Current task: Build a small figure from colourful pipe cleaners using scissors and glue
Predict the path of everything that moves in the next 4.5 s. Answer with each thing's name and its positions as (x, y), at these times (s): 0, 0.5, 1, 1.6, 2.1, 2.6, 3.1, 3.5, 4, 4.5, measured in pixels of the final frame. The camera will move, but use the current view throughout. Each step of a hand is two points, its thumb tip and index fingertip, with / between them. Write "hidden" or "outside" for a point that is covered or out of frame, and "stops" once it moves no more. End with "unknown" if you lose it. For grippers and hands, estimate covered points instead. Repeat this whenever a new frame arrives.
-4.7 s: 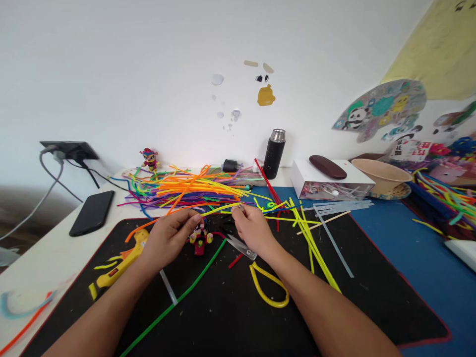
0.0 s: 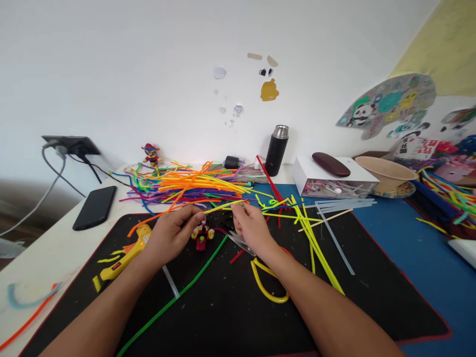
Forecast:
yellow pipe cleaner: (213, 209) (208, 205) (211, 210) (209, 209) (190, 203) (204, 211) (209, 216) stops
pink lighter: hidden (249, 198) (252, 196) (248, 198) (232, 217) (238, 210) (235, 215) stops
left hand: (203, 214)/(201, 224) (199, 210)/(195, 222) (204, 214)/(198, 228) (199, 213)/(200, 216) (183, 205)/(176, 218) (197, 213)/(194, 221) (206, 216)/(196, 227) stops

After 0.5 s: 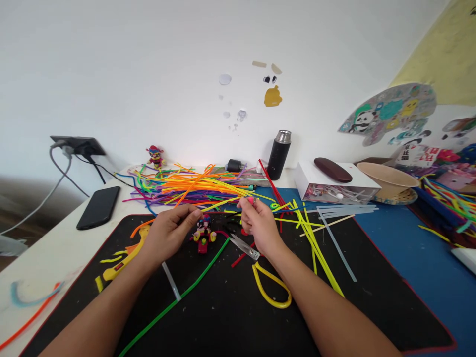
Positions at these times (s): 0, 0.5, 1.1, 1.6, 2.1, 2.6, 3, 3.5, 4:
yellow pipe cleaner: (211, 207) (214, 212) (212, 211) (193, 205) (208, 213) (212, 218) stops
pink lighter: (251, 201) (254, 199) (251, 201) (235, 220) (240, 214) (237, 218) stops
left hand: (202, 212)/(197, 224) (207, 216)/(201, 230) (202, 215)/(202, 218) (187, 207)/(180, 220) (201, 215)/(197, 223) (209, 219)/(199, 229) stops
right hand: (240, 198)/(241, 209) (244, 196)/(244, 206) (241, 197)/(243, 210) (219, 218)/(231, 233) (228, 209)/(240, 229) (226, 216)/(237, 231) (227, 216)/(237, 231) (225, 218)/(235, 231) (224, 219)/(234, 233)

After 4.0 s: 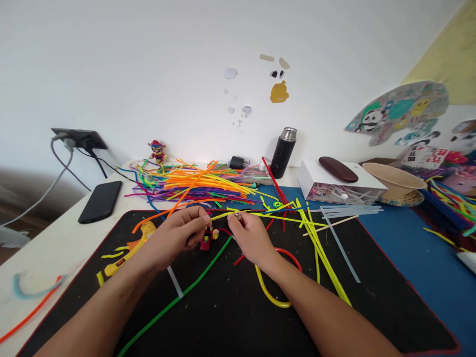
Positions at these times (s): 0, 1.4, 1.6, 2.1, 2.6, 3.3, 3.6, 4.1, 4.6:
pink lighter: (239, 216) (235, 221) (235, 220) (234, 221) (226, 231) (253, 202) (257, 199) (258, 199) (254, 201)
left hand: (214, 217)/(204, 228) (219, 219)/(207, 229) (218, 219)/(206, 229) (220, 219)/(207, 230) (213, 213)/(204, 224) (203, 217)/(205, 220) stops
right hand: (228, 216)/(237, 231) (224, 220)/(232, 234) (224, 220)/(233, 234) (222, 221)/(233, 234) (209, 236)/(225, 242) (243, 197)/(239, 208) (246, 194)/(242, 203) (245, 195)/(244, 203) (240, 199)/(244, 206)

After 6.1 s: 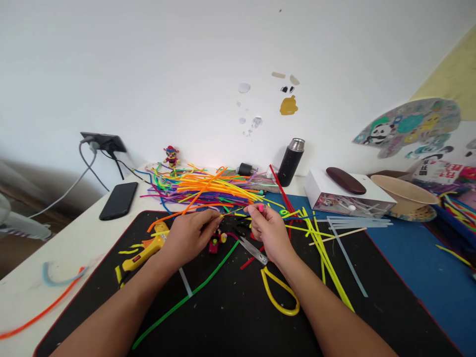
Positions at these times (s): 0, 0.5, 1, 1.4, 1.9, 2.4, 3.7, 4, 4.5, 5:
yellow pipe cleaner: (228, 213) (230, 217) (230, 217) (230, 217) (228, 217) (227, 216) (229, 217) (230, 221) (231, 231) (238, 283)
left hand: (219, 219)/(220, 221) (222, 221)/(223, 225) (222, 222)/(222, 226) (222, 222)/(224, 224) (222, 222)/(225, 222) (221, 221)/(223, 222) (225, 222)/(225, 227) (231, 225)/(226, 237) (239, 236)/(239, 246) (237, 252)/(242, 251)
right hand: (250, 204)/(248, 212) (244, 209)/(248, 218) (244, 208)/(247, 216) (243, 210)/(247, 217) (249, 204)/(247, 208) (248, 210)/(259, 225) (239, 221)/(237, 222) (233, 223)/(231, 224) (238, 218)/(239, 224) (249, 213)/(249, 219)

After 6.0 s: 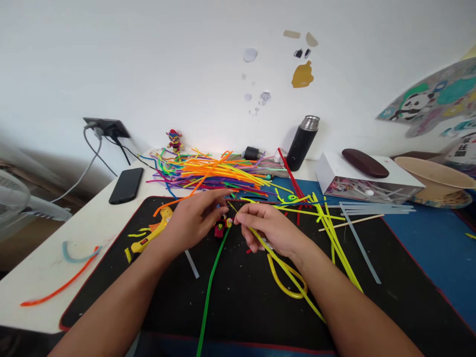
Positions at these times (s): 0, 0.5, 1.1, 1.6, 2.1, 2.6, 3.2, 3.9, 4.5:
yellow pipe cleaner: (283, 268) (290, 260) (301, 265) (301, 268) (290, 262) (290, 261) (284, 264) (275, 259) (275, 261)
green pipe cleaner: (210, 286) (216, 288) (228, 288) (234, 184) stops
left hand: (224, 207)/(228, 207) (217, 275)/(213, 279) (205, 281)/(208, 288) (225, 187)/(226, 187) (229, 200)/(232, 198) (229, 199)/(230, 199) (228, 199)/(228, 201) (234, 199)/(234, 199) (235, 201)/(235, 201)
right hand: (237, 215)/(240, 224) (248, 201)/(247, 210) (250, 199)/(245, 209) (247, 199)/(245, 207) (241, 206)/(241, 214) (241, 206)/(243, 216) (236, 212)/(239, 224) (241, 205)/(242, 213) (240, 206)/(242, 215)

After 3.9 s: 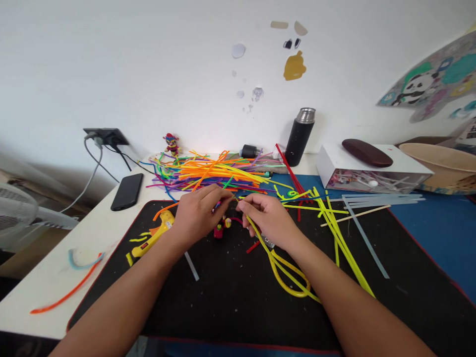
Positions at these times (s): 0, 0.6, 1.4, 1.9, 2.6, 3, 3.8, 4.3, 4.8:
left hand: (229, 199)/(230, 199) (230, 200)/(231, 201) (231, 198)/(231, 201) (233, 198)/(227, 211) (231, 203)/(224, 213) (234, 202)/(228, 208) (229, 204)/(225, 212) (234, 200)/(231, 208) (230, 202)/(231, 204)
right hand: (237, 204)/(239, 212) (235, 205)/(239, 214) (236, 203)/(238, 213) (234, 209)/(235, 218) (231, 209)/(235, 219) (232, 205)/(234, 216) (232, 208)/(235, 222) (234, 204)/(240, 214) (235, 203)/(241, 214)

